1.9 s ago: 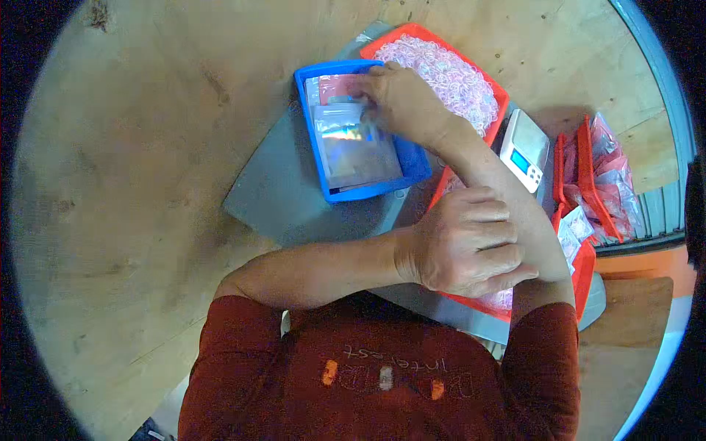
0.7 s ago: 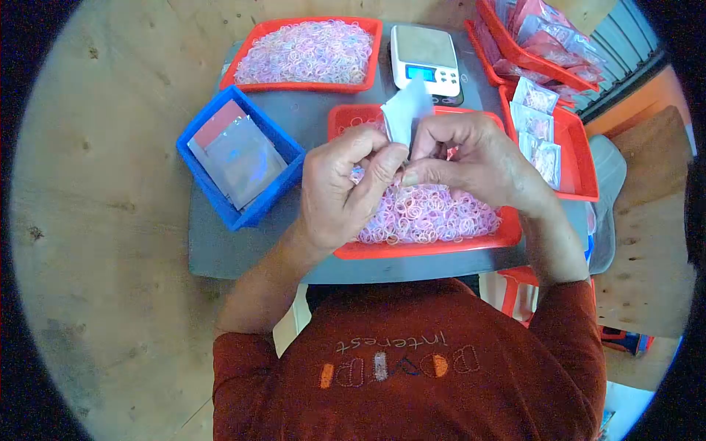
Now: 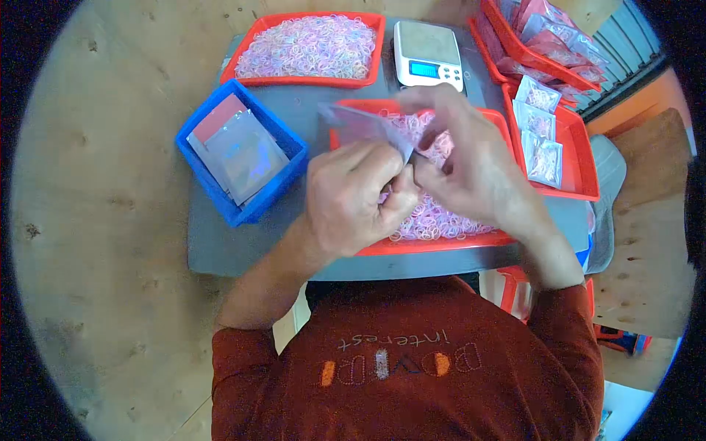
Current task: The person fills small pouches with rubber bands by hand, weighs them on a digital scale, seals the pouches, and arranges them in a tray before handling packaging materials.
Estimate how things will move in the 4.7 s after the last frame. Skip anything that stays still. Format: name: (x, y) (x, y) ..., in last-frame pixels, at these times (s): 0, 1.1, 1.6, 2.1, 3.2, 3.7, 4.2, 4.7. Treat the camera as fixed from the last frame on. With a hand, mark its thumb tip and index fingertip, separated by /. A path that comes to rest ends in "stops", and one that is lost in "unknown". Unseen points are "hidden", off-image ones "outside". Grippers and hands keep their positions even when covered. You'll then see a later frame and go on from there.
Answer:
holographic zip pouch: (370, 130) (389, 143) (409, 159) (409, 156) (412, 159) (420, 164) (415, 157) (424, 151)
left hand: (399, 171)/(384, 179) (413, 175)/(384, 103) (419, 191)/(410, 121) (419, 189)/(406, 116) (418, 192)/(407, 120) (421, 192)/(420, 123) (423, 190)/(412, 113) (409, 141)/(390, 90)
right hand: (423, 147)/(414, 126) (426, 195)/(424, 145) (471, 145)/(464, 133) (444, 155)/(434, 131) (447, 158)/(440, 132) (440, 131)/(439, 121) (447, 169)/(438, 158) (478, 143)/(467, 130)

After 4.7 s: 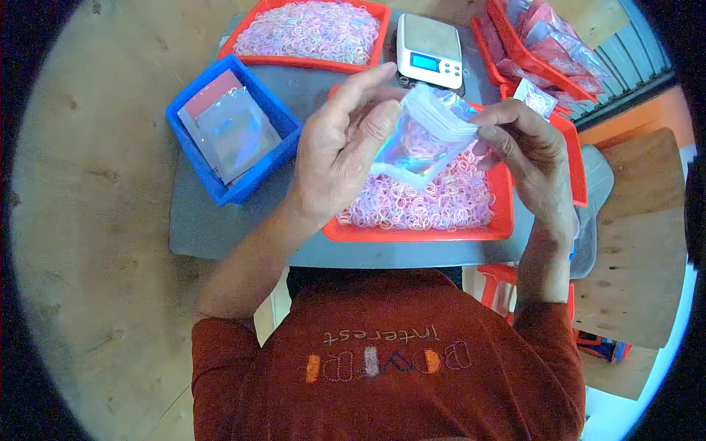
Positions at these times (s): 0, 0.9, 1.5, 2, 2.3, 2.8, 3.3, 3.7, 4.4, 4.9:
holographic zip pouch: (425, 137) (416, 135) (412, 147) (389, 119) (405, 129) (405, 131) (403, 133) (410, 131) (444, 28) (440, 36)
left hand: (412, 124)/(397, 74) (389, 111)/(406, 109) (392, 107)/(404, 127) (364, 88)/(381, 91) (386, 108)/(395, 113) (392, 118)/(392, 122) (395, 118)/(396, 118) (381, 103)/(397, 105) (469, 438)/(513, 431) outside
right hand: (479, 134)/(469, 121) (463, 120)/(453, 110) (458, 124)/(454, 124) (412, 160)/(407, 140) (471, 96)/(466, 83) (447, 101)/(439, 85) (453, 117)/(447, 98) (452, 133)/(448, 103) (471, 39)/(467, 40) (495, 72)/(505, 49)

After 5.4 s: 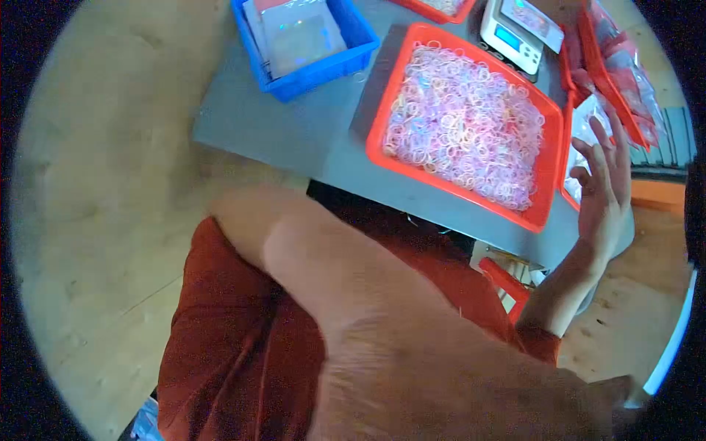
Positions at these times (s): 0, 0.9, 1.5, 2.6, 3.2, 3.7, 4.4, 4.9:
holographic zip pouch: (532, 21) (532, 21) (532, 21) (542, 29) (544, 136) (539, 155) (600, 177) (584, 182)
left hand: outside outside/(531, 428) (586, 126)/(545, 154) (472, 37)/outside (538, 122)/(537, 100) (542, 143)/(541, 128) (512, 121)/(528, 99) (486, 118)/(496, 110)
right hand: (598, 142)/(607, 112) (590, 174)/(607, 142) (592, 141)/(611, 111) (580, 79)/(579, 67) (556, 149)/(562, 131) (564, 156)/(569, 151) (612, 165)/(611, 159) (581, 196)/(597, 152)

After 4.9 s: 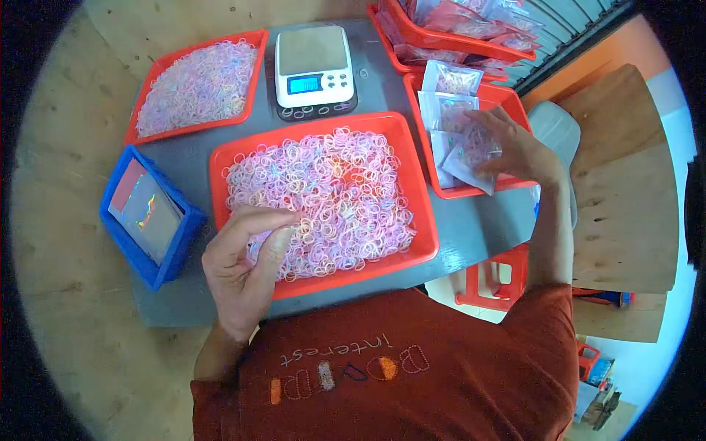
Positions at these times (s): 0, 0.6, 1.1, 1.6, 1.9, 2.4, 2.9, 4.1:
holographic zip pouch: (474, 158) (472, 155) (470, 128) (454, 119) (457, 130) (445, 166) stops
holographic zip pouch: (151, 218) (151, 218) (151, 218) (151, 218) (151, 218) (159, 220) (157, 259) (232, 204)
left hand: (285, 233)/(289, 219) (289, 237)/(295, 226) (290, 238)/(296, 228) (247, 238)/(247, 225) (143, 205)/(136, 193) (148, 223)/(126, 198) (124, 234)/(117, 225) (275, 228)/(262, 231)
right hand: (480, 172)/(471, 114) (479, 162)/(483, 119) (473, 134)/(478, 110) (462, 133)/(478, 80) (468, 137)/(481, 83) (462, 130)/(470, 80) (374, 193)/(364, 162) (289, 210)/(310, 210)

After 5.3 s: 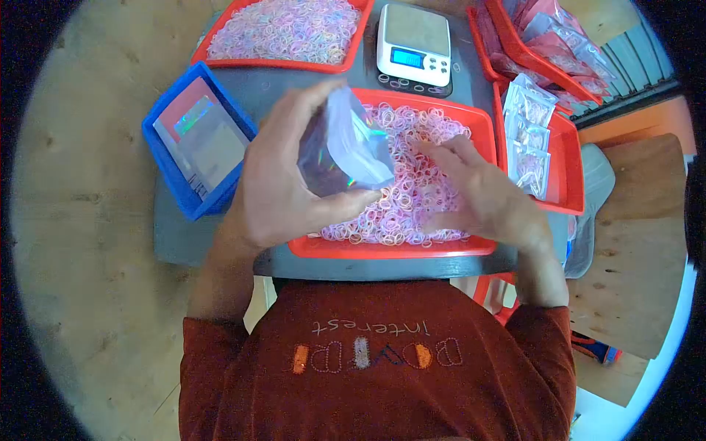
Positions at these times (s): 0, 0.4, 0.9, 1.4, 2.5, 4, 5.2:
holographic zip pouch: (344, 143) (361, 159) (378, 161) (372, 153) (381, 161) (381, 158) (417, 28)
left hand: (362, 185)/(347, 84) (361, 194)/(362, 107) (381, 195)/(374, 113) (375, 191)/(365, 109) (382, 197)/(371, 109) (387, 195)/(361, 110) (291, 110)/(302, 60)
right hand: (433, 216)/(422, 144) (428, 183)/(422, 171) (415, 166)/(406, 151) (433, 147)/(426, 110) (423, 159)/(418, 126) (438, 160)/(435, 119) (476, 21)/(469, 19)

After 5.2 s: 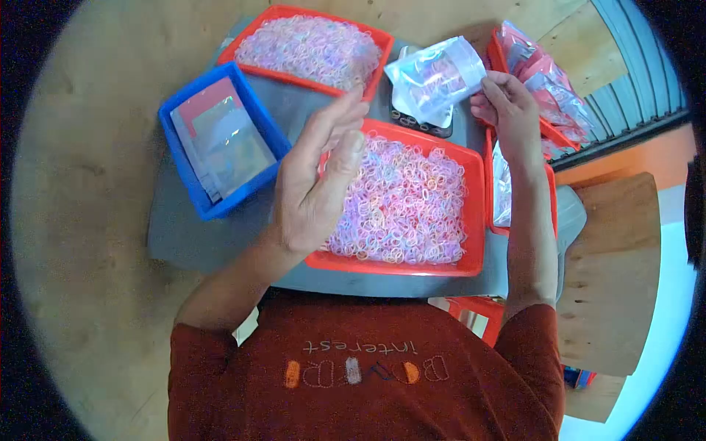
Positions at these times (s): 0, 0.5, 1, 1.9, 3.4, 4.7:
holographic zip pouch: (437, 76) (435, 71) (433, 71) (408, 180) (384, 197) hidden
left hand: (354, 130)/(357, 88) (359, 139)/(360, 101) (356, 137)/(361, 101) (387, 170)/(406, 140) (379, 169)/(377, 163) (219, 157)/(205, 122)
right hand: (487, 78)/(481, 75) (468, 87)/(474, 81) (457, 85)/(456, 85) (437, 191)/(443, 150) (406, 178)/(404, 175) (470, 182)/(468, 170)

